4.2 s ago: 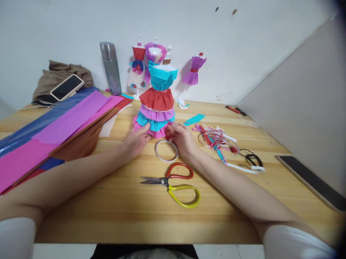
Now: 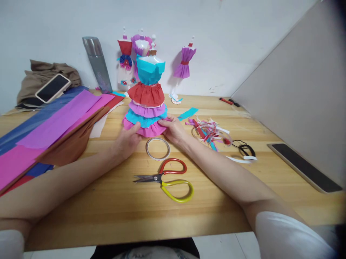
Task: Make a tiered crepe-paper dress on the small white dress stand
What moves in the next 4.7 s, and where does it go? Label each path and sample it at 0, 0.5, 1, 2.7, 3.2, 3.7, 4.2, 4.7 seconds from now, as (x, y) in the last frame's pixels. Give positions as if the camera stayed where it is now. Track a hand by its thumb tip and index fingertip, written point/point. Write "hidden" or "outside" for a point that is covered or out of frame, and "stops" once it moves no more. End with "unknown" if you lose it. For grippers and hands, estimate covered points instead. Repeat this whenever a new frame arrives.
right hand: (156, 123)/(157, 118) (155, 123)/(157, 121) (155, 127)/(156, 121) (157, 121)/(153, 125) (153, 122)/(151, 126) (153, 123)/(151, 125) (150, 124)/(150, 126) (153, 121)/(153, 125)

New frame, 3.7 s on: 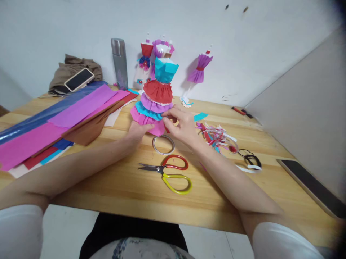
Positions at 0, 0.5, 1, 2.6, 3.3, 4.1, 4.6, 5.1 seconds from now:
left hand: (157, 125)/(151, 109) (160, 124)/(156, 111) (164, 119)/(157, 110) (163, 118)/(156, 110) (166, 118)/(158, 111) (169, 121)/(161, 112) (168, 118)/(163, 111) (164, 124)/(158, 126)
right hand: (163, 118)/(161, 120) (160, 119)/(160, 122) (163, 116)/(163, 120) (166, 113)/(167, 117) (164, 116)/(163, 119) (167, 115)/(166, 119) (164, 128)/(172, 126) (169, 128)/(172, 124)

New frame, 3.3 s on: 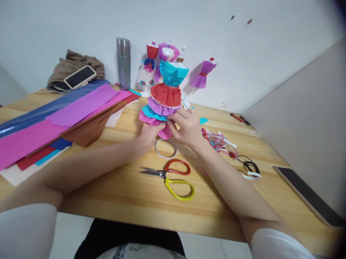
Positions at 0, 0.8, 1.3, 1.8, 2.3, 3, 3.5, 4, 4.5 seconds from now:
left hand: (170, 122)/(162, 114) (173, 125)/(165, 114) (172, 122)/(167, 114) (168, 127)/(162, 129) (156, 130)/(155, 131) (153, 123)/(148, 127) (174, 119)/(168, 127) (172, 115)/(167, 120) (168, 123)/(163, 129)
right hand: (169, 119)/(166, 122) (172, 119)/(171, 122) (168, 132)/(176, 129) (173, 131)/(176, 128) (172, 125)/(175, 124) (169, 127)/(171, 124) (171, 128)/(172, 125) unknown

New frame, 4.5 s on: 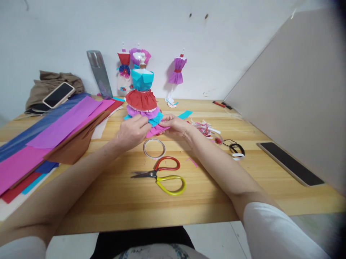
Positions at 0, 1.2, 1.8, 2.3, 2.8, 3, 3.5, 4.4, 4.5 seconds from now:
left hand: (150, 125)/(147, 132) (151, 124)/(147, 131) (150, 128)/(149, 131) (153, 133)/(151, 134) (154, 137)/(149, 141) (160, 148)/(155, 153) (142, 128)/(139, 134) (138, 134)/(133, 135) (139, 132)/(136, 134)
right hand: (156, 126)/(157, 125) (154, 123)/(157, 125) (154, 119)/(156, 123) (161, 109)/(156, 117) (155, 120)/(161, 122) (155, 118)/(159, 121) (152, 117)/(156, 123) stops

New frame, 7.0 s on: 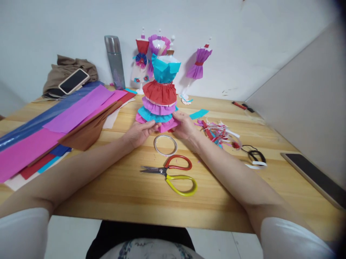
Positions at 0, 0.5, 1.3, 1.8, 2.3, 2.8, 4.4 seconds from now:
left hand: (158, 122)/(154, 117) (157, 119)/(154, 119) (160, 119)/(156, 119) (159, 120)/(153, 121) (160, 120)/(155, 121) (158, 117)/(152, 120) (148, 111)/(144, 120)
right hand: (169, 111)/(173, 118) (172, 111)/(167, 114) (164, 117)/(165, 117) (160, 120)/(162, 118) (162, 119)/(163, 116) (163, 118)/(164, 115) (165, 119)/(168, 115)

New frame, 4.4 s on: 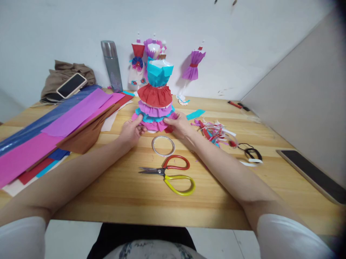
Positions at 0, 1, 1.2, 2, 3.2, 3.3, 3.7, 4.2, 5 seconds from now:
left hand: (146, 113)/(141, 122) (154, 128)/(151, 129) (152, 127)/(149, 127) (153, 131)/(152, 131) (145, 122)/(146, 124) (145, 123)/(146, 124) (145, 126)/(143, 128) (146, 134)/(146, 126) (133, 109)/(132, 106)
right hand: (162, 120)/(165, 116) (161, 127)/(163, 119) (162, 127)/(163, 120) (164, 127)/(166, 122) (173, 110)/(170, 114) (173, 110)/(169, 114) (179, 101)/(180, 102) unknown

